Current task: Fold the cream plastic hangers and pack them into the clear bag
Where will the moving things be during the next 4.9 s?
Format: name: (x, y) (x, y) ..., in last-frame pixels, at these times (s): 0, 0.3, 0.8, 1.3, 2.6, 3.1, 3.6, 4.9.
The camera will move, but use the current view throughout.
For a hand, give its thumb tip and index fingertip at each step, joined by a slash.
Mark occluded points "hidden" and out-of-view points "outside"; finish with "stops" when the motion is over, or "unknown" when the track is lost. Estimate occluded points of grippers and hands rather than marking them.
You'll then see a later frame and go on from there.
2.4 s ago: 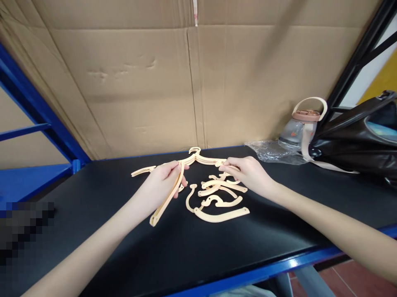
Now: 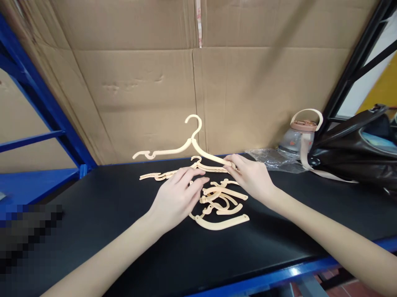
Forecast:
cream plastic hanger: (192, 142) (156, 171) (161, 198) (164, 196) (142, 207) (182, 204) (214, 196) (222, 206)
left hand: (199, 187)/(207, 180) (207, 185)/(208, 168) (206, 192)/(202, 195) (207, 195)/(214, 190) (193, 187)/(201, 186) (230, 275)/(215, 280) unknown
right hand: (227, 165)/(226, 164) (224, 190)/(214, 188) (216, 195)/(219, 190) (216, 191)/(224, 196) (218, 184)/(224, 183) (224, 174)/(223, 152) (222, 201)/(224, 199) (220, 195)/(219, 201)

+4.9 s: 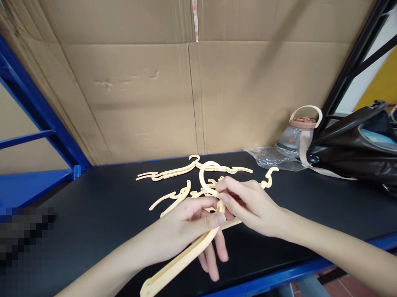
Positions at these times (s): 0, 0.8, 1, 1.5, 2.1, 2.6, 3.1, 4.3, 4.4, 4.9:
cream plastic hanger: (221, 208) (222, 223) (227, 227) (225, 172) (221, 195) (178, 225) (205, 197) (202, 198) (202, 196) (150, 229)
left hand: (229, 215)/(232, 225) (223, 222)/(224, 248) (230, 224)/(227, 248) (182, 176)/(179, 183) (215, 187)/(227, 200) (210, 194)/(207, 208) (188, 203)/(198, 206) (188, 204)/(191, 212) (187, 202)/(191, 209) (184, 169)/(189, 177)
right hand: (219, 196)/(218, 202) (219, 214)/(220, 218) (229, 213)/(227, 216) (225, 177)/(225, 173) (199, 289)/(200, 292) (223, 191)/(211, 180) (218, 205)/(223, 202) (208, 191)/(225, 205) (208, 191)/(223, 204) (212, 183)/(203, 176)

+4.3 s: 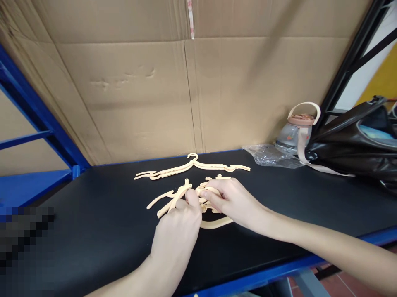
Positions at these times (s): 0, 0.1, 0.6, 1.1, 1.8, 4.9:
cream plastic hanger: (197, 196) (198, 194) (145, 227) (172, 222) (209, 169) hidden
left hand: (184, 202)/(187, 210) (183, 200)/(187, 207) (179, 167)/(185, 176) (159, 159)/(167, 175) (189, 172)/(189, 161) unknown
right hand: (204, 190)/(220, 203) (203, 189)/(218, 202) (208, 181)/(199, 175) (186, 220)/(192, 225) (209, 177)/(212, 180) (215, 164)/(216, 166)

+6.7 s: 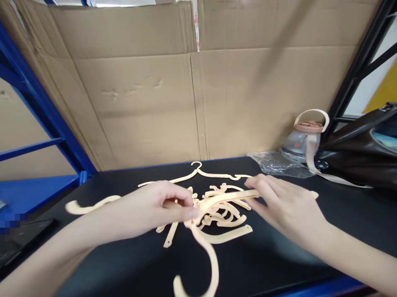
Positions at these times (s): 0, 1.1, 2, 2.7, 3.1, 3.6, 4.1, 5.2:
cream plastic hanger: (194, 219) (201, 240) (178, 233) (166, 187) (189, 198) (198, 206) (194, 209) (162, 223)
left hand: (199, 216)/(183, 226) (213, 180)/(210, 184) unknown
right hand: (252, 192)/(249, 192) (218, 178)/(218, 188) (215, 181)/(218, 190) (195, 186)/(189, 180) (200, 189)/(203, 186) (225, 192)/(226, 193) (222, 201)/(220, 204) (195, 180)/(196, 180)

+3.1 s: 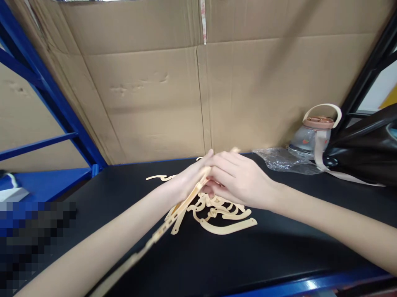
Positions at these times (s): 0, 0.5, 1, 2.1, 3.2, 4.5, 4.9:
cream plastic hanger: (195, 190) (205, 197) (200, 200) (169, 213) (182, 209) (207, 176) (202, 181)
right hand: (207, 181)/(210, 178) (231, 184)/(232, 186) (228, 194)/(226, 196) (201, 174)/(202, 174) (204, 188)/(206, 197) (196, 180)/(197, 184) (200, 183)/(207, 191)

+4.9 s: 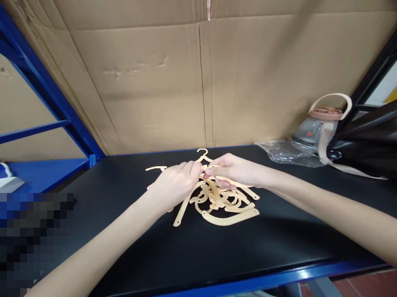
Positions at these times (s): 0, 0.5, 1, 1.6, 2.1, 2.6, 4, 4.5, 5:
cream plastic hanger: (204, 172) (202, 172) (181, 185) (183, 191) (179, 192) (179, 192) hidden hidden hidden
cream plastic hanger: (203, 158) (203, 158) (203, 158) (203, 158) (203, 158) (211, 104) (187, 189) (183, 203) (177, 212)
left hand: (191, 173)/(193, 179) (189, 178)/(196, 183) (191, 166)/(195, 176) (193, 171)/(191, 183) (173, 165)/(182, 157) (169, 148)/(164, 133) (211, 143)/(224, 151) (220, 164)/(214, 169) (206, 168)/(211, 172)
right hand: (203, 172)/(210, 181) (208, 170)/(217, 183) (209, 164)/(212, 172) (220, 159)/(223, 157) (224, 162)/(225, 163) (238, 132)/(238, 128) (234, 152)/(232, 155) (230, 161)/(229, 166) (226, 166)/(230, 177)

